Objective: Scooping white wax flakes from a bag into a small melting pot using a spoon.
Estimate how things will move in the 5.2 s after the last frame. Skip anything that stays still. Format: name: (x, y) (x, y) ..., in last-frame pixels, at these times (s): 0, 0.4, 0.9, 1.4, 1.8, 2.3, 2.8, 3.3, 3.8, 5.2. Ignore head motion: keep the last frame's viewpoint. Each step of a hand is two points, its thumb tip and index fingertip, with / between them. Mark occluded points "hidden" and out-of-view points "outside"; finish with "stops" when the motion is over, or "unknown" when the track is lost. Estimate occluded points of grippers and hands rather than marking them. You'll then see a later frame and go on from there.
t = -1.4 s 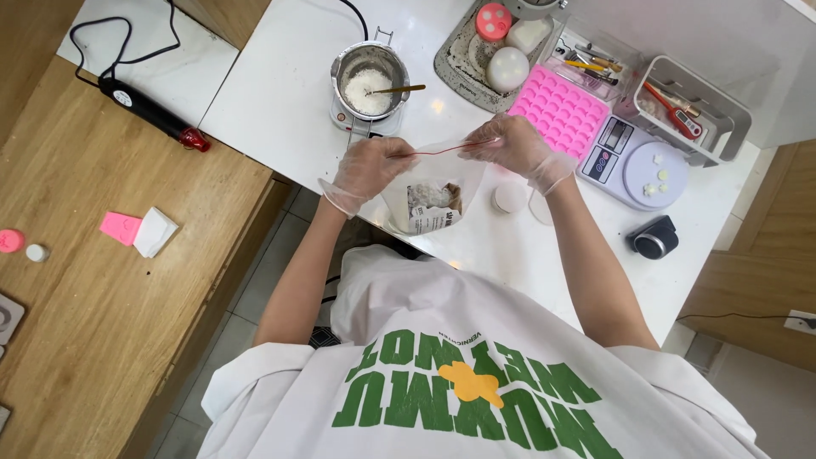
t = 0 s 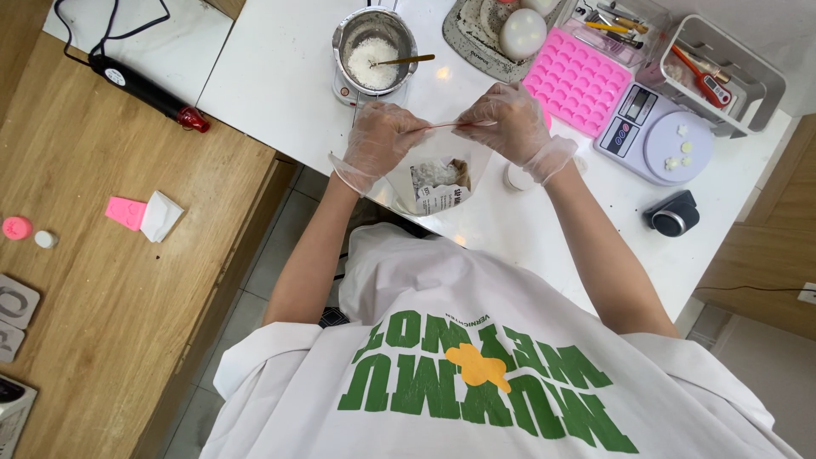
left hand: (428, 133)/(430, 131) (440, 138)/(443, 131) (440, 135)/(443, 129) (445, 137)/(449, 125) (453, 130)/(457, 127) (461, 130)/(465, 126) (472, 129)/(475, 120) (468, 128)/(470, 124) (458, 136)/(459, 131) (416, 140)/(415, 136)
right hand: (458, 133)/(460, 123) (457, 133)/(460, 127) (488, 139)/(490, 123) (482, 133)/(488, 122) (478, 137)/(482, 124) (485, 131)/(490, 120) (484, 125)/(489, 119) (480, 130)/(486, 120) (465, 138)/(470, 128) (456, 135)/(458, 125)

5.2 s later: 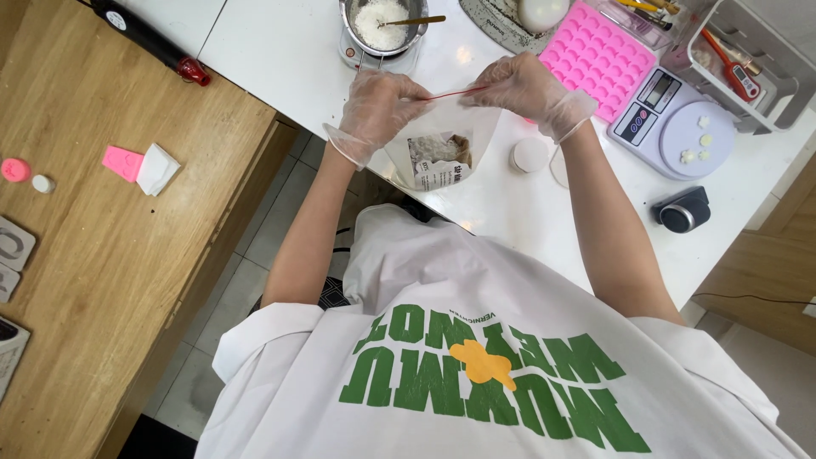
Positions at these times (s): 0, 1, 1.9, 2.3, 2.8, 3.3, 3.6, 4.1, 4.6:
clear zip bag of wax flakes: (440, 144) (440, 142) (442, 144) (442, 143) (440, 142) (440, 145) (446, 148) (461, 158) (465, 168)
left hand: (426, 107)/(425, 104) (431, 105)/(430, 99) (414, 114)/(413, 106) (416, 108)/(411, 106) (387, 113)/(386, 109) (398, 117)/(387, 118) (393, 123)/(382, 124) (420, 134)/(414, 127) (427, 150)/(430, 147)
right hand: (469, 105)/(471, 95) (458, 104)/(463, 92) (445, 111)/(452, 100) (432, 111)/(443, 99) (419, 111)/(428, 102) (417, 116)/(426, 107) (419, 122)/(429, 113) (421, 132)/(431, 128) (453, 147)/(467, 141)

